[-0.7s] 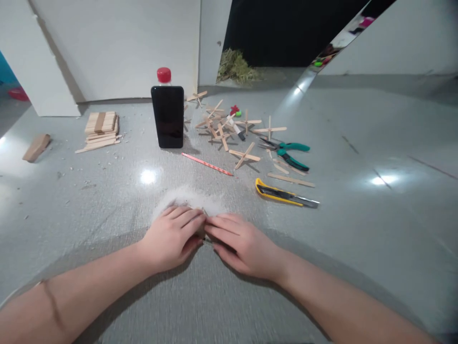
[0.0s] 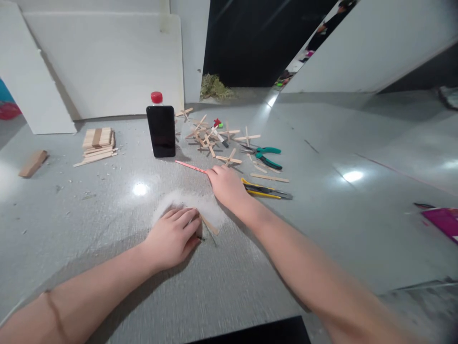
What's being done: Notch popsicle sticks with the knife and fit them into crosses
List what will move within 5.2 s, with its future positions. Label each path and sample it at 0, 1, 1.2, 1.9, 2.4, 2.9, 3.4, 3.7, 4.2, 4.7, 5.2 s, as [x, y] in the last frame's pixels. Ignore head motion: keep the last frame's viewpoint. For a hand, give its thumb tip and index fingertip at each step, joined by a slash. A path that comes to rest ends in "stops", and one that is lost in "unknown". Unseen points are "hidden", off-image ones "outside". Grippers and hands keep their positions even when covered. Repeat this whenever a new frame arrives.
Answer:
pink pencil: [197, 169] [236, 233] [236, 236] [234, 230] [229, 223] [228, 222] [229, 221] [229, 220] [229, 221] [230, 198] [234, 206]
left hand: [198, 238]/[203, 222] [196, 233]/[201, 217] [195, 231]/[201, 216] [199, 237]/[200, 219] [199, 237]/[200, 214] stops
right hand: [214, 178]/[208, 179] [215, 227]/[206, 226] [214, 229]/[206, 228] [215, 227]/[204, 225] [217, 224]/[205, 224] [216, 223]/[205, 224] [216, 221]/[206, 225] [215, 221]/[206, 224] [216, 222]/[206, 225] [221, 207]/[220, 215] [213, 216]/[216, 217]

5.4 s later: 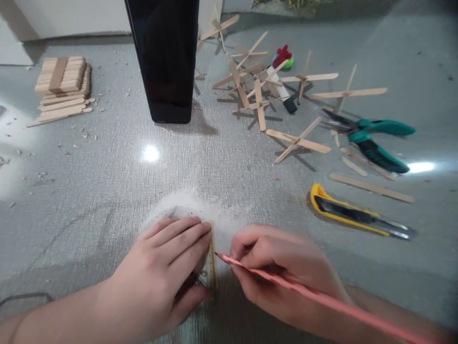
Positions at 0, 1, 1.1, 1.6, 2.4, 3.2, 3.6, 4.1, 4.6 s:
pink pencil: [322, 300] [328, 292] [327, 292] [329, 290] [326, 294] stops
left hand: [208, 284]/[213, 241] [210, 286]/[213, 242] [210, 284]/[212, 242] [214, 291]/[214, 245] [214, 298]/[214, 249] [214, 297]/[214, 248] [214, 297]/[214, 248] [216, 296]/[215, 245] [216, 293]/[215, 246]
right hand: [236, 259]/[249, 277] [237, 254]/[258, 275] [237, 252]/[259, 274] [237, 252]/[262, 270] [237, 256]/[264, 274] [237, 256]/[260, 274] stops

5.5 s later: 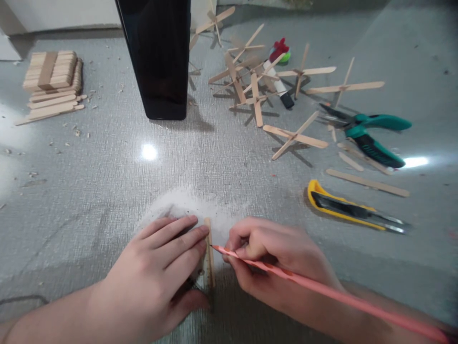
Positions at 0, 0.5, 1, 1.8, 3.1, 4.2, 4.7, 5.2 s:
pink pencil: [322, 290] [321, 290] [318, 288] [321, 288] [322, 288] [323, 290] [332, 276] [263, 298]
left hand: [210, 288]/[212, 243] [209, 286]/[212, 245] [210, 288]/[212, 244] [205, 288]/[210, 248] [206, 286]/[211, 248] [207, 284]/[211, 247] [210, 293]/[208, 245] [204, 281]/[207, 247]
right hand: [232, 250]/[252, 268] [234, 250]/[256, 270] [232, 251]/[256, 269] [233, 255]/[262, 275] [233, 250]/[255, 271] [233, 255]/[261, 275] [237, 252]/[247, 264] [237, 259]/[211, 245]

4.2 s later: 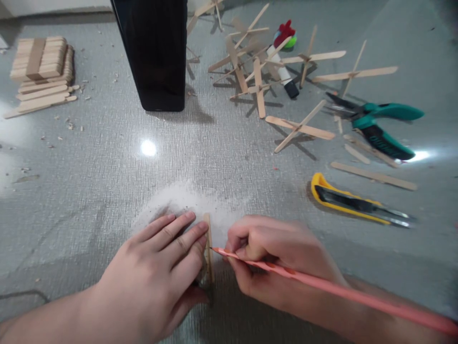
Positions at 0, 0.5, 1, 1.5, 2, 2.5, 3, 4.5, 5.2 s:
pink pencil: [326, 287] [336, 273] [263, 294] [261, 294] [267, 291] [265, 289] [320, 267] [311, 273] [310, 268]
small clear ruler: [203, 272] [203, 269] [203, 265] [207, 261] [211, 257] stops
left hand: [205, 280]/[210, 243] [209, 289]/[207, 241] [202, 277]/[205, 243] [200, 278]/[210, 266] [202, 270]/[210, 254] [200, 274]/[205, 257] [199, 268]/[205, 256] [197, 269]/[205, 254] [198, 264]/[205, 255]
right hand: [232, 251]/[261, 271] [236, 248]/[246, 260] [236, 255]/[210, 241] [239, 259]/[209, 244] [235, 253]/[209, 244] [237, 254]/[211, 248] [245, 233]/[234, 241] [230, 245]/[247, 259] [231, 244]/[249, 260]

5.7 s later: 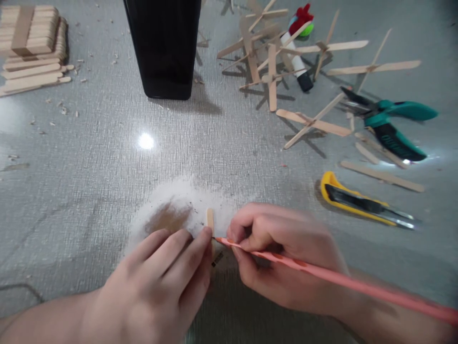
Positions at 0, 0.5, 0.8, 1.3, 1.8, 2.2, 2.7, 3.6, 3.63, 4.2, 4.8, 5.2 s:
left hand: [201, 269]/[211, 250] [202, 269]/[208, 253] [203, 268]/[209, 251] [207, 270]/[211, 248] [205, 268]/[209, 248] [204, 267]/[210, 248] [206, 268]/[209, 250] [205, 259]/[207, 253] [206, 260]/[207, 253] [206, 263]/[208, 253] [206, 268]/[209, 251] [204, 268]/[208, 249]

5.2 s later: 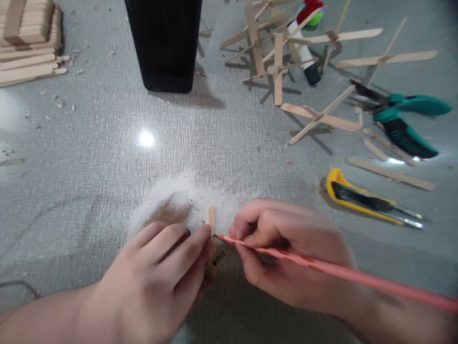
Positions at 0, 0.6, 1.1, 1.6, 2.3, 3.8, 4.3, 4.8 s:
pink pencil: [333, 270] [334, 270] [333, 274] [334, 266] [336, 284] [339, 274] [330, 295] [328, 295]
small clear ruler: [217, 253] [217, 253] [216, 253] [216, 253] [218, 265] stops
left hand: [205, 267]/[209, 248] [206, 269]/[207, 250] [207, 270]/[208, 250] [207, 273]/[208, 252] [202, 268]/[212, 264] [204, 283]/[211, 260] [204, 280]/[212, 255] [206, 283]/[211, 255]
right hand: [238, 241]/[259, 258] [240, 242]/[261, 259] [237, 241]/[259, 260] [238, 241]/[257, 257] [288, 277]/[227, 247] [291, 257]/[247, 264] [240, 257]/[253, 272] [237, 250]/[254, 267]

